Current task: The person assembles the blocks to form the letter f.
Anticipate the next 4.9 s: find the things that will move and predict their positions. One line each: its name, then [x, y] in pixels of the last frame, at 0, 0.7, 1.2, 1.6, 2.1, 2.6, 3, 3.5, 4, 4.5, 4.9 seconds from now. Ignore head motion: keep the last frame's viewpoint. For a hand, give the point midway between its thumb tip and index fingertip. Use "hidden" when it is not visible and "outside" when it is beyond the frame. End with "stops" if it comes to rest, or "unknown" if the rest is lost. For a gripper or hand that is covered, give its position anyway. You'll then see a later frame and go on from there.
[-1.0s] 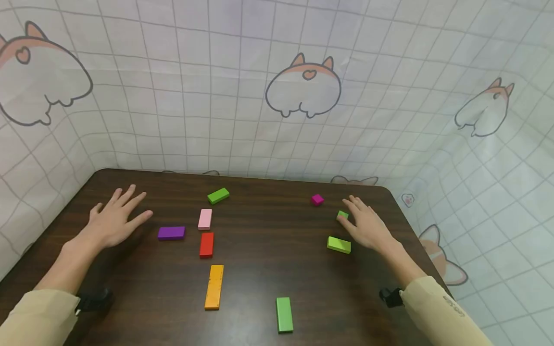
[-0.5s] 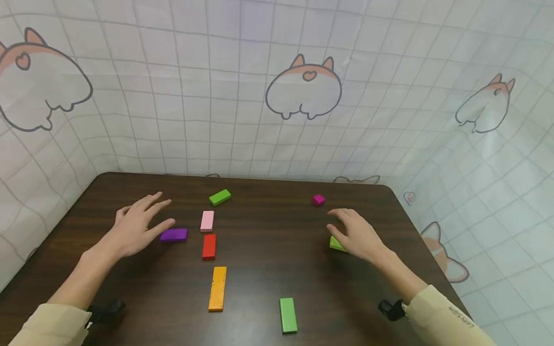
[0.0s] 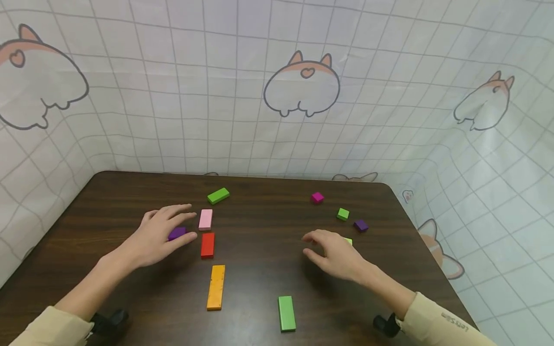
light green rectangular block: [287, 313] [287, 313] [287, 313] [287, 313] [288, 315] [277, 307] [268, 294] [262, 292] stops
left hand: [199, 224] [225, 264] [225, 276] [224, 280] [223, 283] stops
right hand: [302, 243] [285, 285] [285, 302] [284, 308] [287, 312] [277, 304] [269, 292] [263, 287] [261, 287] [269, 295] [271, 300]

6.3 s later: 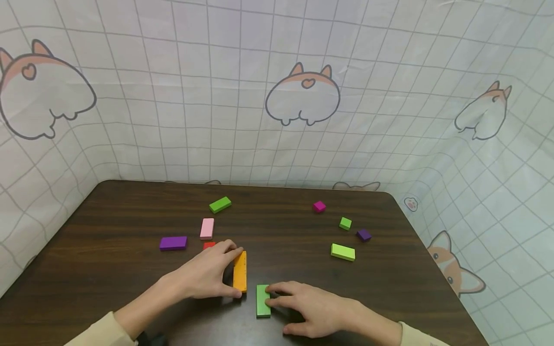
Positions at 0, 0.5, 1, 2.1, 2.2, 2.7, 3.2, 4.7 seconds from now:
long orange block: [240, 273] [253, 264] [258, 262] [261, 266] stops
left hand: [244, 267] [255, 261] [261, 258] [263, 264] [263, 264] [263, 264] [263, 263] [219, 249]

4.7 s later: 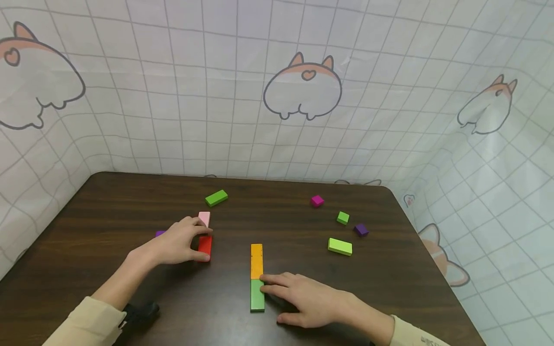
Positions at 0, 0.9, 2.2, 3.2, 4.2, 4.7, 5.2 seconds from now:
red block: [205, 247] [204, 246] [224, 241] [243, 233] [256, 233] stops
left hand: [214, 244] [211, 245] [230, 239] [248, 232] [260, 232] stops

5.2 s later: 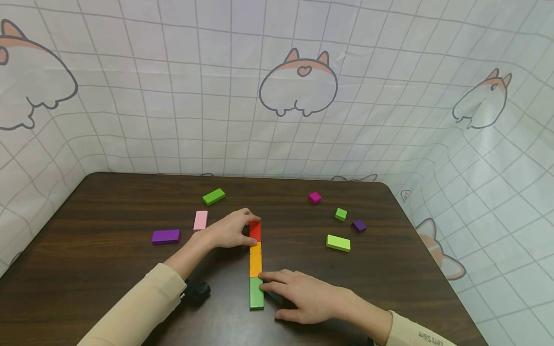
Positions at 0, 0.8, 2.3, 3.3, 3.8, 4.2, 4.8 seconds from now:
left hand: [259, 229] [258, 233] [257, 232] [254, 241] [260, 254] [258, 258] [259, 260]

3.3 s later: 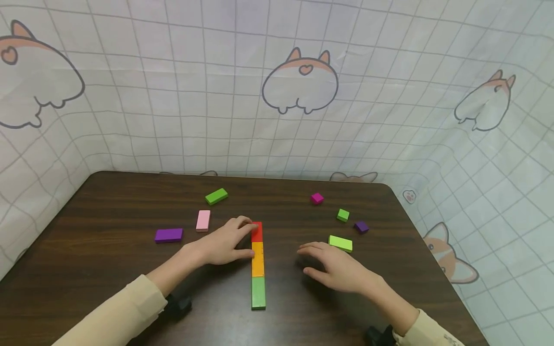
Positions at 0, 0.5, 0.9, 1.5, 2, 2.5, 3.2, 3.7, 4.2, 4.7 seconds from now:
lime yellow-green block: [340, 243] [340, 243] [340, 243] [338, 242] [338, 241] [333, 235] [310, 228] [296, 224] [282, 223] [275, 224]
left hand: [257, 238] [263, 250] [261, 255] [262, 257] unknown
right hand: [300, 258] [318, 243] [325, 239] [331, 238] [331, 238] [325, 232] [304, 226] [290, 223] [277, 222] [270, 223]

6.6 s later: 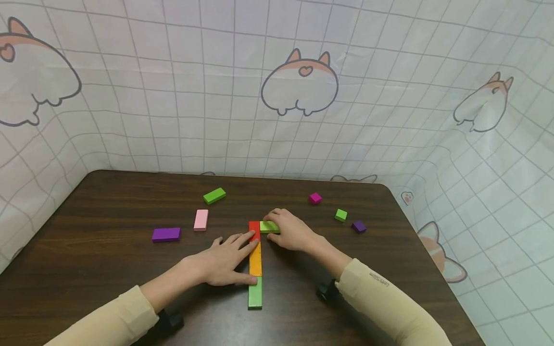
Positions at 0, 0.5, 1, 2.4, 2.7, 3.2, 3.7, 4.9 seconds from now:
purple rectangular block: [166, 235] [166, 235] [166, 235] [166, 239] [168, 238] [185, 230] [206, 228] [235, 230]
left hand: [259, 256] [255, 251] [236, 241] [174, 237] [175, 238] [190, 231] [211, 227] [238, 230]
right hand: [265, 227] [261, 235] [254, 248] [255, 259] stops

